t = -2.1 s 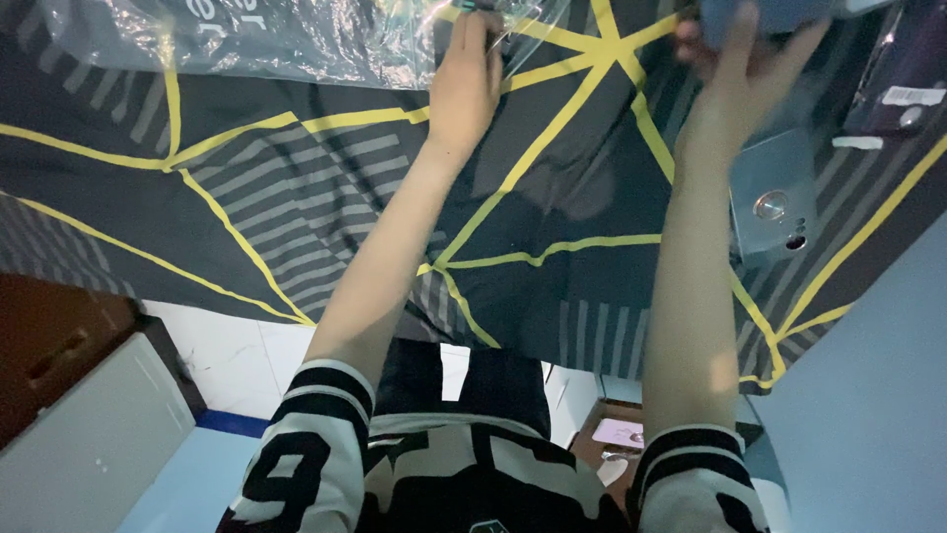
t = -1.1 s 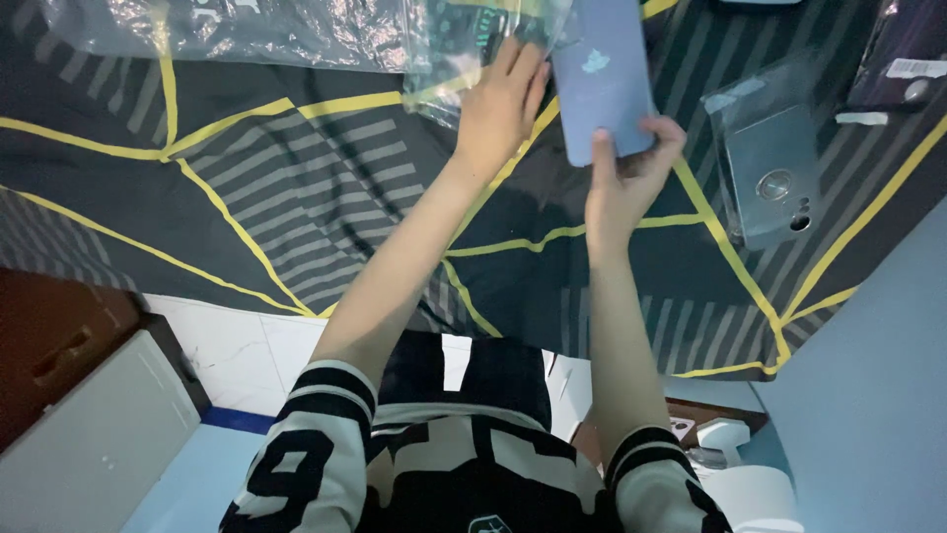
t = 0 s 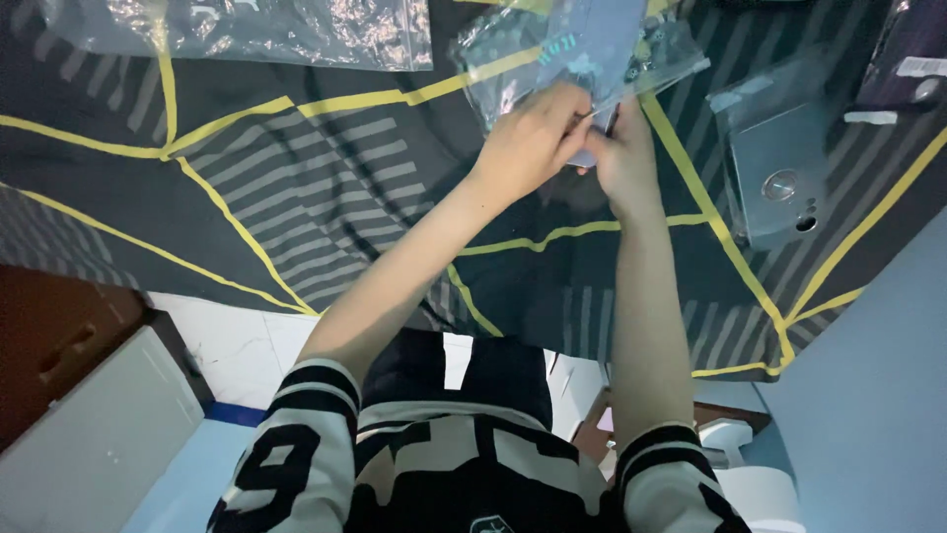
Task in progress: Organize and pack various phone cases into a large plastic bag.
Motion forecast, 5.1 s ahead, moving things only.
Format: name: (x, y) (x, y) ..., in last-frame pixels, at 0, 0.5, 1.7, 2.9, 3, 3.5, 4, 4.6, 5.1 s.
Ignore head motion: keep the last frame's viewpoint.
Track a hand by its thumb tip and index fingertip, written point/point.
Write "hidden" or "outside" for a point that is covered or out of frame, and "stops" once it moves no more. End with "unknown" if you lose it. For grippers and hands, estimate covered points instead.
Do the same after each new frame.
lavender phone case: (592, 67) (619, 63) (523, 38) outside outside (494, 25) (523, 22) (527, 21) (549, 21)
small dotted zip bag: (577, 59) (619, 57) (575, 54) (489, 3) (498, 7) (545, 23) (598, 33) (594, 38) (609, 52)
green phone case with ring: hidden hidden hidden (681, 46) (674, 56) (591, 79) (608, 48) (595, 58) (610, 64)
left hand: (589, 127)/(585, 109) (519, 127)/(508, 103) (522, 150)/(511, 141) (518, 31)/(497, 7) (526, 30)/(504, 13) (568, 82)/(553, 66) (523, 126)/(509, 111) (500, 105)/(490, 89) (516, 114)/(508, 91)
right hand: (579, 129)/(584, 89) (598, 113)/(627, 76) (533, 59)/(559, 36) (640, 120)/(655, 112) (655, 140)/(676, 117) (614, 140)/(627, 103) (599, 110)/(615, 89) (571, 110)/(580, 96) (571, 116)/(587, 96)

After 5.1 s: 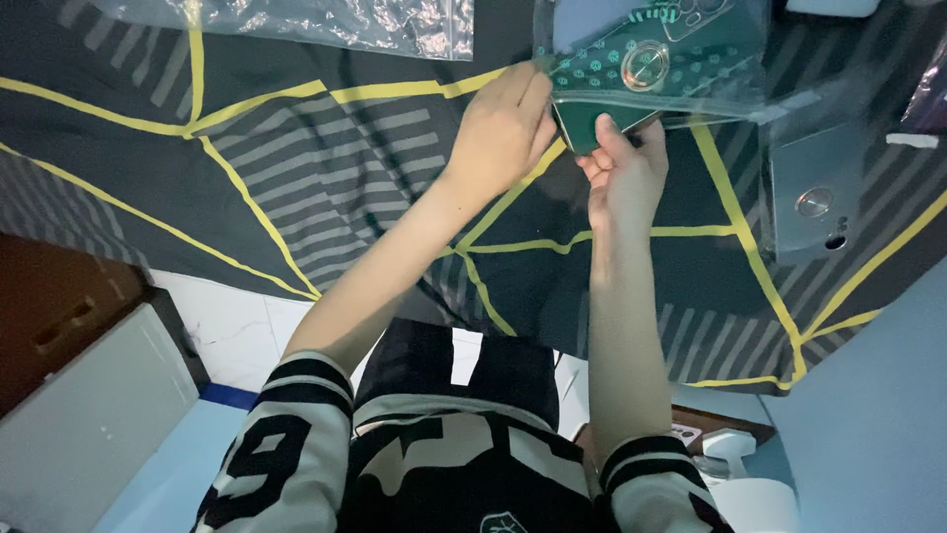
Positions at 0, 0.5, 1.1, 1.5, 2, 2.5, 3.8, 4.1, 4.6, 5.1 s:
lavender phone case: (592, 21) (611, 23) (596, 31) (589, 27) hidden hidden hidden hidden hidden hidden
small dotted zip bag: (651, 56) (655, 73) (669, 60) (679, 59) (676, 51) (569, 35) (583, 27) (579, 30) (570, 27) (607, 44)
green phone case with ring: (647, 68) (629, 95) (662, 68) (668, 44) (648, 25) (544, 23) (534, 13) (540, 14) (537, 18) (556, 37)
purple patterned phone case: hidden hidden hidden hidden hidden hidden (669, 120) (657, 151) (668, 107) (643, 68)
left hand: (549, 115)/(543, 90) (528, 93)/(518, 80) (569, 144)/(557, 124) (590, 153)/(580, 140) (588, 144)/(587, 122) (571, 129)/(558, 113) (574, 59)/(567, 44) (574, 70)/(561, 59) (584, 64)/(568, 62) (609, 117)/(603, 100)
right hand: (603, 120)/(619, 100) (582, 125)/(590, 105) (636, 101)/(668, 79) (652, 82)/(649, 72) (608, 68)/(625, 69) (651, 38)/(656, 9) (728, 122)/(780, 77) (703, 164)/(720, 126) (671, 171)/(698, 129) (632, 114)/(664, 99)

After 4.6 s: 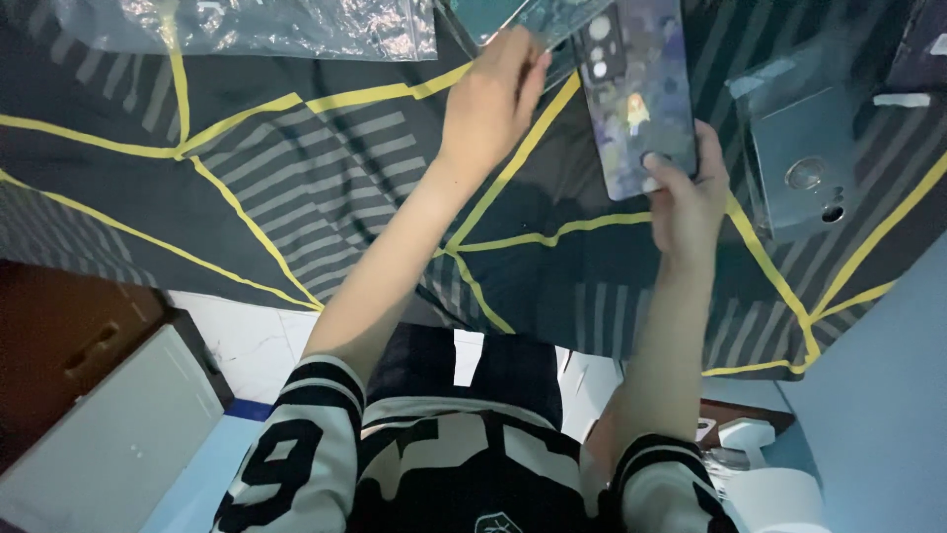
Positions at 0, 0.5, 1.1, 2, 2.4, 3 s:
small dotted zip bag: (525, 24) (564, 38) (597, 36) (610, 38) (616, 38) (593, 28)
green phone case with ring: (491, 18) (513, 35) (536, 28) (525, 22) (516, 13) hidden
purple patterned phone case: (638, 96) (607, 59) (623, 60) (604, 48) (589, 25) (555, 15)
left hand: (543, 60)/(527, 59) (574, 111)/(566, 95) (544, 122)/(533, 104) (518, 116)/(513, 97) (534, 135)/(527, 116) (504, 113)/(508, 94)
right hand: (646, 160)/(671, 116) (599, 106)/(631, 88) (629, 114)/(636, 106) (582, 98)/(617, 65) (588, 79)/(619, 45) (522, 76)/(542, 76)

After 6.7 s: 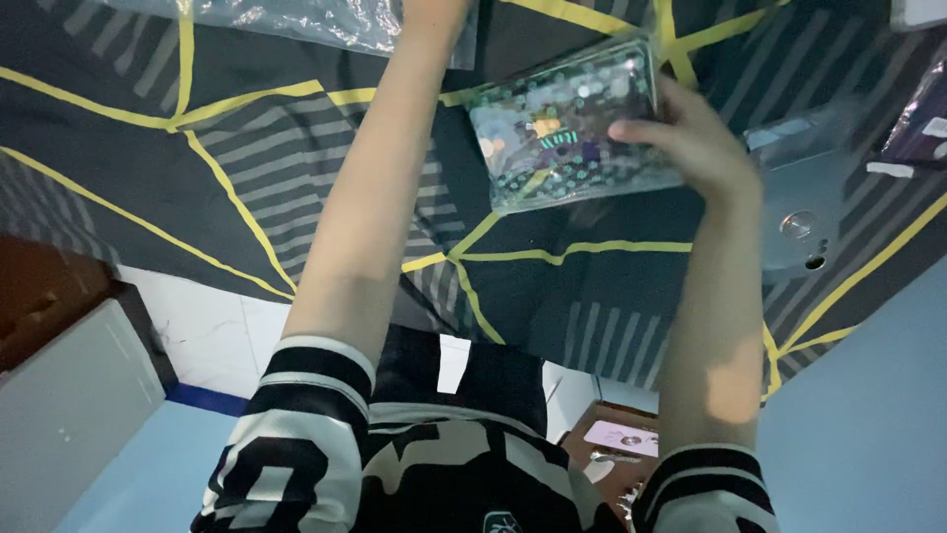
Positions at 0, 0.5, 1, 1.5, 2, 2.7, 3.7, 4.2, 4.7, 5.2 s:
small dotted zip bag: (570, 126) (616, 111) (638, 98) (587, 69) outside hidden hidden hidden hidden hidden
purple patterned phone case: (562, 123) (624, 87) (645, 72) (593, 38) hidden hidden hidden hidden hidden hidden
large clear plastic bag with lettering: hidden hidden (412, 36) (601, 48) (595, 32) (623, 10) outside (500, 40) stops
small dotted zip bag: hidden hidden hidden hidden hidden hidden hidden (876, 84) (640, 171) (632, 175)
right hand: (613, 137)/(622, 94) (675, 143)/(714, 79) (692, 136)/(751, 72) (632, 127)/(655, 87) outside/(631, 7) outside unknown

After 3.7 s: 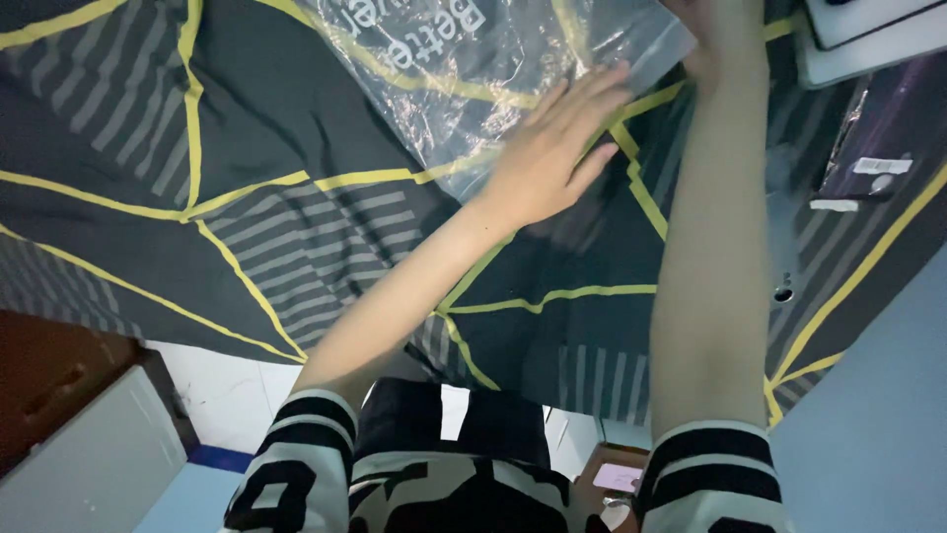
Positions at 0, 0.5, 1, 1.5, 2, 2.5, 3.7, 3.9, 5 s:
large clear plastic bag with lettering: (496, 67) (482, 105) stops
small dotted zip bag: hidden (811, 121) (622, 206) (616, 210) (643, 198) (643, 175) (646, 161) (645, 163) (570, 202)
pale mint phone case with lettering: (866, 56) hidden hidden hidden hidden hidden (744, 109) (788, 149) (673, 236)
left hand: (614, 145)/(623, 86) (625, 181)/(634, 145) (585, 236)/(566, 186) (597, 243)/(591, 196) (670, 229)/(667, 167) (656, 173)/(690, 115) (636, 177)/(651, 159) (638, 183)/(653, 166) (565, 247)/(556, 230)

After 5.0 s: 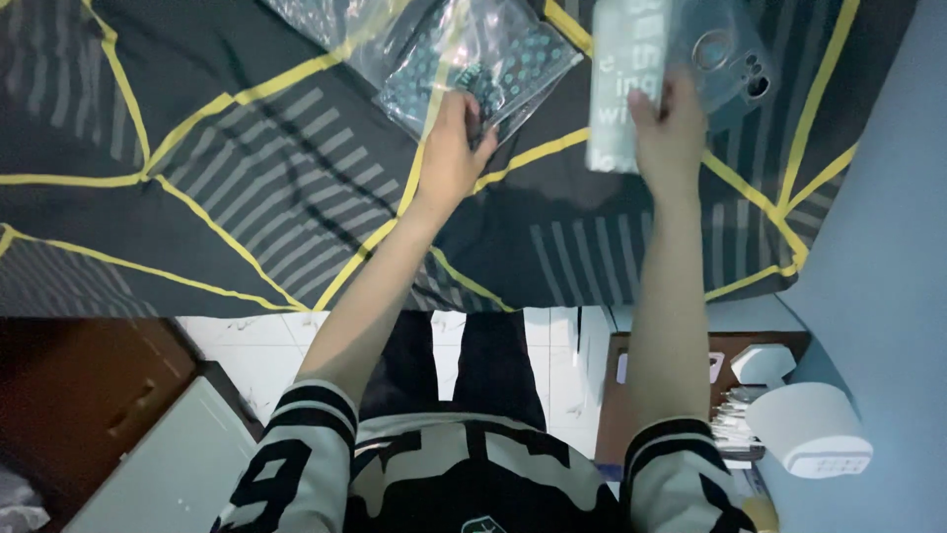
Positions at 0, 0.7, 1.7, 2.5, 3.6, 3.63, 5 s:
small dotted zip bag: (476, 71) (530, 138) (544, 139) (499, 85) (488, 114) (485, 122) (416, 172)
pale mint phone case with lettering: (627, 81) (544, 168) (522, 132) (482, 73) (478, 99) (474, 107) (418, 168)
brown checkered phone case with stripe: hidden hidden hidden hidden (639, 83) (629, 98) (463, 238)
left hand: (492, 129)/(471, 110) (528, 189)/(523, 178) (504, 203)/(498, 190) (488, 146)/(473, 128) (442, 182)/(436, 169) (440, 188)/(435, 175) (423, 214)/(417, 208)
right hand: (626, 100)/(652, 80) (555, 182)/(563, 168) (542, 137)/(559, 122) (582, 45)/(575, 46) (620, 148)/(624, 153) (610, 169)/(611, 173) (468, 264)/(504, 222)

